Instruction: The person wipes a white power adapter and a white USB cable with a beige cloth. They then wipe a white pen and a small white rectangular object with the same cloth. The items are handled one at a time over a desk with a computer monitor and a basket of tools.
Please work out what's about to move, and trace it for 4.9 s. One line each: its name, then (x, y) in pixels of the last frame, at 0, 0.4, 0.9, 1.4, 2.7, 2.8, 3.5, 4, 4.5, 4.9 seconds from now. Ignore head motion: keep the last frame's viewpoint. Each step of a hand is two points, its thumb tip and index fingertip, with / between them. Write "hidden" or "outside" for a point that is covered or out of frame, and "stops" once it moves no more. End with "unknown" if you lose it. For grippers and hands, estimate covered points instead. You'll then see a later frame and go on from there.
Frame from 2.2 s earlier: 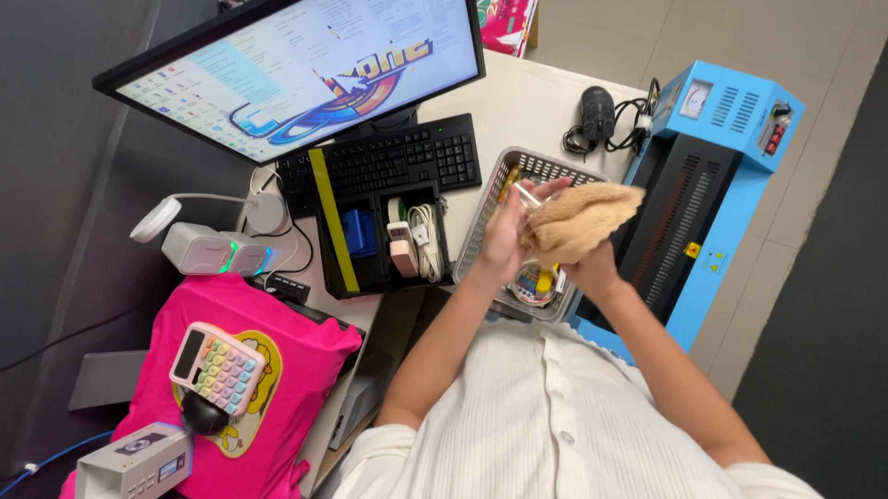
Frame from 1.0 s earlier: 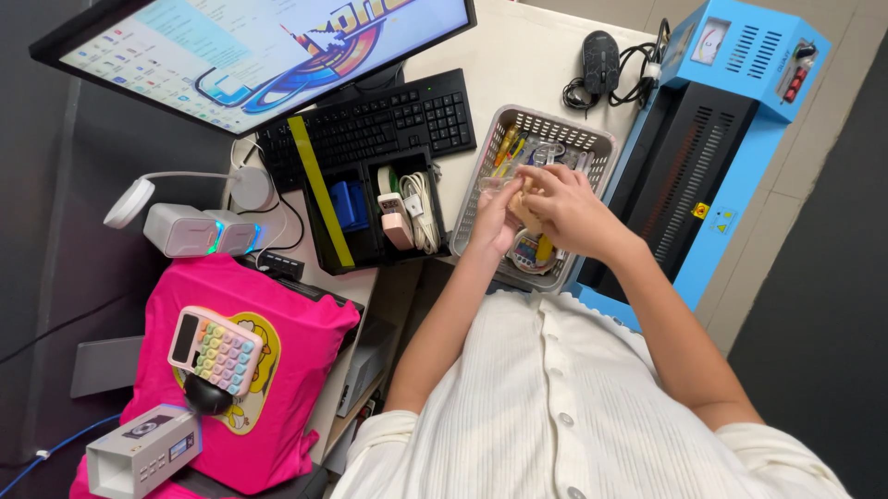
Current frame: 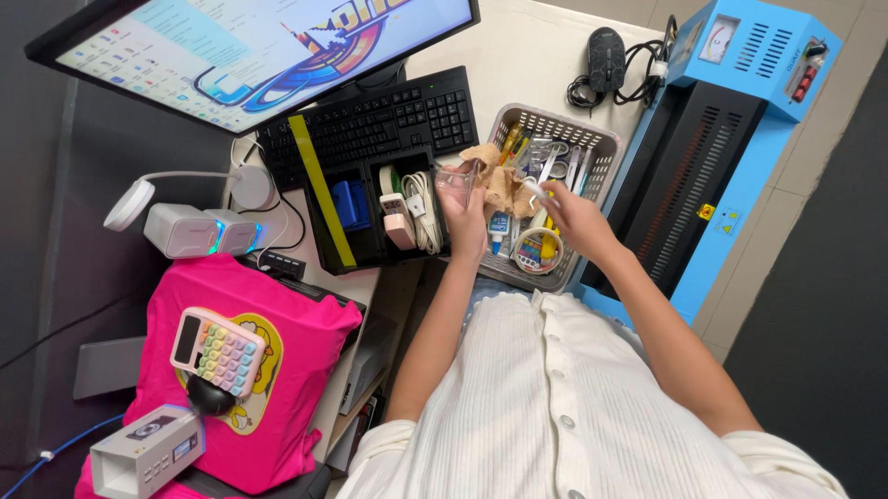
beige cloth: (499, 183) (498, 179) (511, 195) (512, 189) (514, 192) (515, 193) (508, 201) (513, 207) stops
small clear plastic cover: (457, 177) (455, 175) (473, 174) (481, 174) (479, 164) (478, 164) (474, 170) (481, 170) (482, 172) (492, 162)
white pen: (536, 190) (537, 201) (541, 208) (534, 208) (551, 204) (548, 203) (524, 198) (524, 197) (527, 192) (528, 189)
left hand: (482, 187)/(457, 162) (480, 185)/(459, 159) (455, 176)/(483, 158) (484, 170)/(489, 159) (509, 181)/(495, 152) (512, 183)/(494, 155) (492, 169)/(496, 170) (505, 171)/(508, 171) (506, 173)/(507, 173) (511, 163)/(517, 165)
right hand: (547, 201)/(550, 190) (536, 209)/(535, 191) (541, 213)/(536, 201) (531, 212)/(526, 195) (547, 207)/(553, 198) (543, 210)/(547, 199) (531, 210)/(531, 196) (529, 202)/(529, 204) (520, 198)/(524, 188) (530, 197)/(528, 196)

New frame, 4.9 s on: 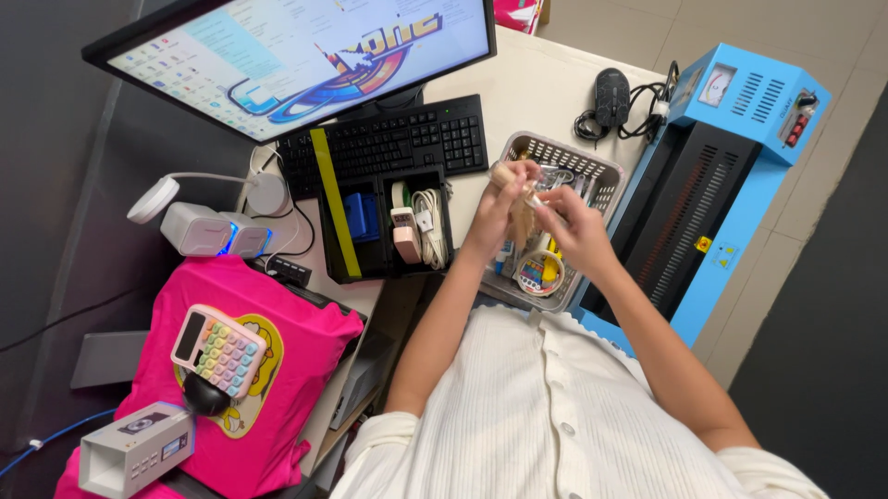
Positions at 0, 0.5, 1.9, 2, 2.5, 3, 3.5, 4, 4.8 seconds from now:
beige cloth: (522, 219) (522, 212) (530, 202) (529, 202) (531, 205) (529, 196) (541, 186) (548, 173) (509, 184)
small clear plastic cover: (502, 176) (503, 167) (492, 166) (499, 168) (511, 169) (505, 169) (503, 167) (514, 160) (461, 177)
white pen: (536, 204) (543, 191) (541, 171) (540, 185) (544, 206) (547, 191) (537, 210) (553, 195) (549, 206)
left hand: (520, 178)/(526, 180) (522, 166)/(541, 165) (504, 160)/(531, 161) (509, 162)/(529, 167) (525, 171)/(534, 176) (523, 173)/(529, 163) (506, 165)/(516, 172) (520, 161)/(530, 140) (461, 167)/(469, 162)
right hand: (537, 211)/(535, 211) (548, 201)/(544, 190) (556, 186)/(544, 171) (548, 189)/(548, 181) (553, 201)/(542, 206) (551, 196)/(557, 190) (547, 202)/(530, 213) (552, 196)/(558, 194) (545, 208)/(554, 205)

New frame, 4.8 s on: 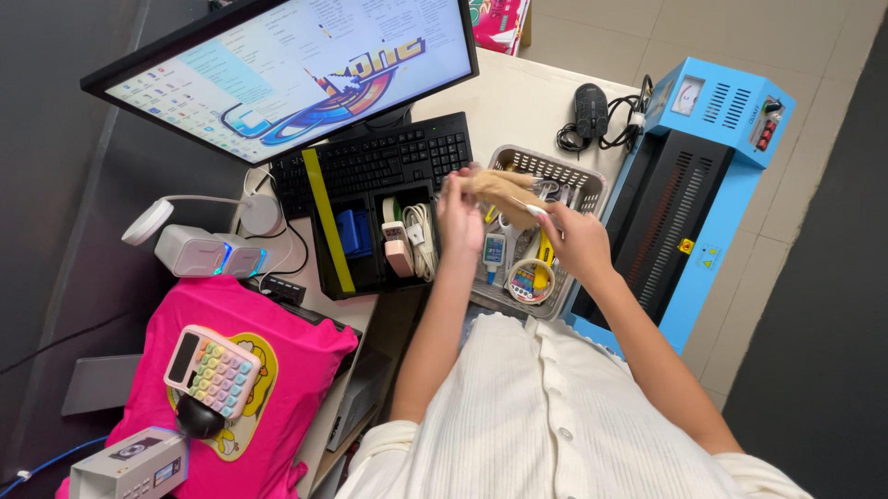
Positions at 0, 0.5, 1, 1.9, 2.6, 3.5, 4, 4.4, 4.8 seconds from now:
beige cloth: (502, 194) (505, 216) (519, 241) (517, 246) (540, 212) (463, 232) (455, 238) (542, 211) (634, 208)
small clear plastic cover: (455, 189) (486, 194) (506, 189) (498, 192) (450, 204) (359, 276) (363, 270) stops
white pen: (541, 215) hidden hidden hidden (568, 224) stops
left hand: (454, 178)/(463, 174) (481, 188)/(484, 185) (509, 191)/(515, 177) (492, 184)/(505, 182) (455, 200)/(458, 191) (363, 277)/(346, 273) (364, 264)/(352, 255) (489, 225)/(493, 218) (525, 227)/(522, 209)
right hand: (538, 218)/(546, 214) (509, 217)/(506, 191) (528, 195)/(519, 197) (523, 202)/(510, 203) (563, 198)/(557, 193) (466, 248)/(477, 239) (461, 249)/(471, 240) (582, 191)/(556, 182) (659, 202)/(643, 180)

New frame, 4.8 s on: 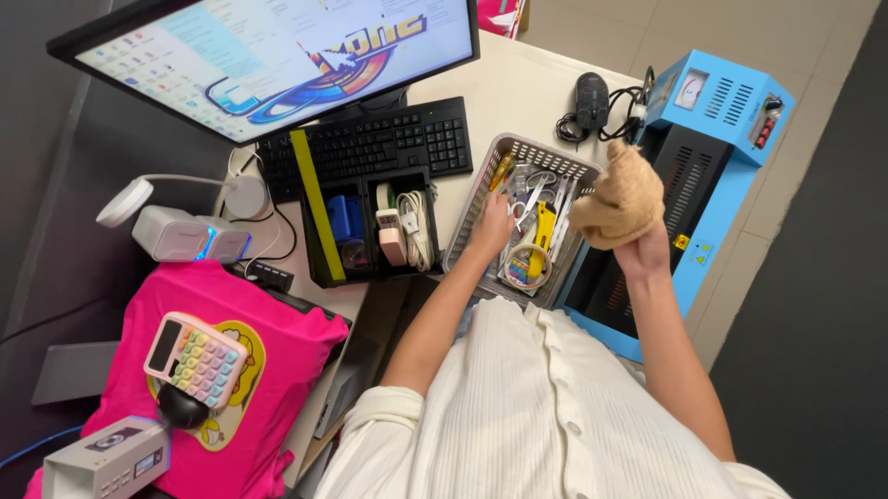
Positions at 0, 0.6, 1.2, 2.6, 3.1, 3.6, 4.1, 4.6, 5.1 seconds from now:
beige cloth: (620, 198) (610, 215) (600, 215) (568, 193) (574, 183) (558, 204) (553, 231) (573, 178) (561, 209)
long clear plastic holder: hidden (514, 181) (516, 184) (561, 173) (580, 173) (524, 153) (539, 158) (518, 159) (516, 155)
left hand: (512, 216)/(509, 198) (530, 188)/(515, 189) (525, 197)/(515, 188) (559, 198)/(552, 177) (570, 250)/(570, 198) (546, 221)/(537, 206) (551, 198)/(551, 184) (526, 188)/(534, 174) (511, 182)/(527, 176)
right hand: (645, 193)/(630, 170) (635, 206)/(615, 189) (621, 204)/(603, 188) (564, 189)/(553, 174) (599, 166)/(578, 164) (550, 215)/(544, 195) (563, 214)/(548, 200) (569, 196)/(594, 156) (604, 201)/(571, 207)

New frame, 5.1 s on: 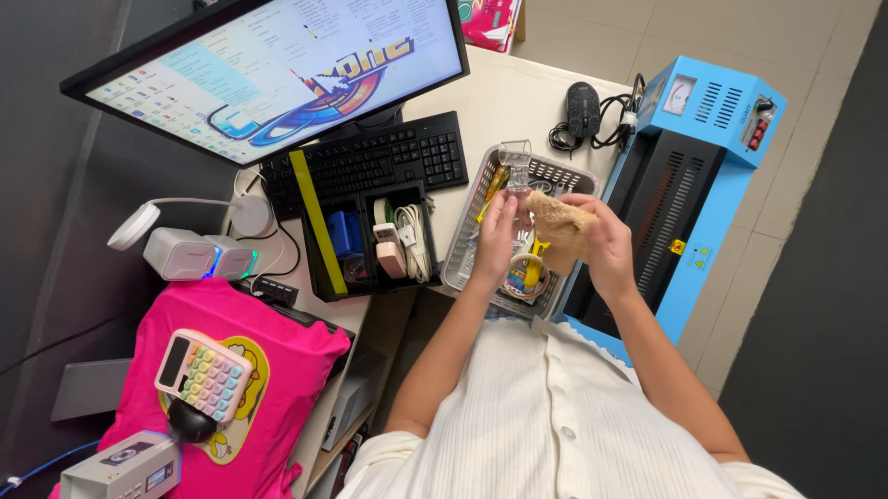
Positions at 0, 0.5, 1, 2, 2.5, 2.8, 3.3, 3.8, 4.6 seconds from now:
beige cloth: (561, 226) (549, 234) (557, 218) (513, 233) (525, 240) stops
white pen: (565, 204) (565, 204) (565, 204) (565, 204) (563, 208) (575, 227) (589, 215) (564, 222) (558, 231)
long clear plastic holder: (516, 172) (524, 168) (527, 173) (448, 180) (482, 191) (477, 190) (484, 189) (484, 184) (494, 178)
left hand: (512, 199)/(528, 192) (518, 200)/(536, 190) (529, 205)/(540, 197) (473, 216)/(473, 200) (501, 223)/(502, 211) (495, 222)/(497, 209) (503, 222)/(504, 208) (480, 207)/(502, 209) (490, 195)/(521, 184)
right hand: (602, 217)/(570, 223) (548, 225)/(545, 213) (539, 217)/(559, 216) (567, 227)/(565, 226) (565, 247)/(557, 247) (595, 224)/(594, 222) (556, 218)/(552, 214) (543, 222)/(544, 219) (539, 225)/(544, 223)

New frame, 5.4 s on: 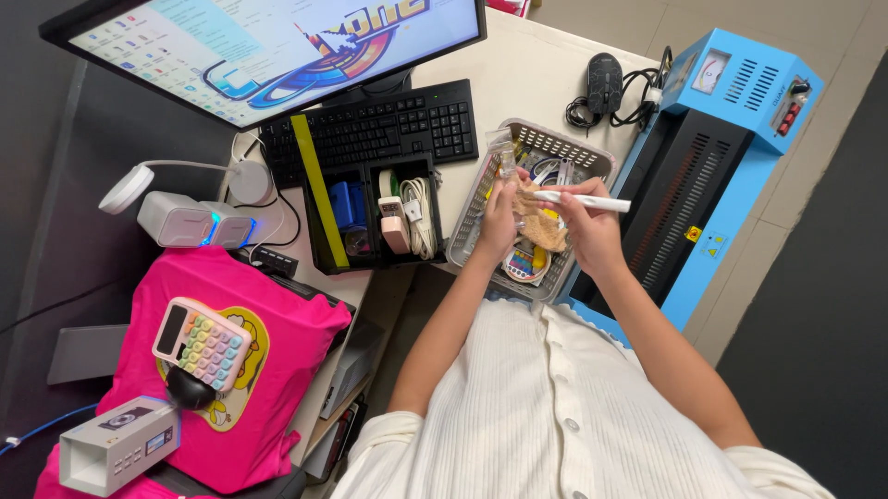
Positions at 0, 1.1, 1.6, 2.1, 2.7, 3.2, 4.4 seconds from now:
beige cloth: (538, 222) (538, 226) (533, 222) (532, 222) (501, 216) (517, 214) (525, 214)
white pen: (583, 201) (578, 196) (576, 207) (586, 187) (563, 182) hidden hidden
long clear plastic holder: (504, 157) (502, 156) (486, 149) (487, 153) (481, 159) (505, 163) (504, 146)
left hand: (510, 184)/(524, 174) (505, 186)/(520, 180) (492, 178)/(509, 175) (490, 179)/(502, 184) (482, 184)/(511, 177) (498, 181)/(522, 182) (499, 160)/(529, 149)
right hand: (568, 193)/(571, 192) (558, 194)/(560, 194) (553, 204)/(557, 204) (559, 190)/(559, 186) (503, 218)/(496, 198) (516, 196)/(516, 188) (518, 178)/(521, 174)

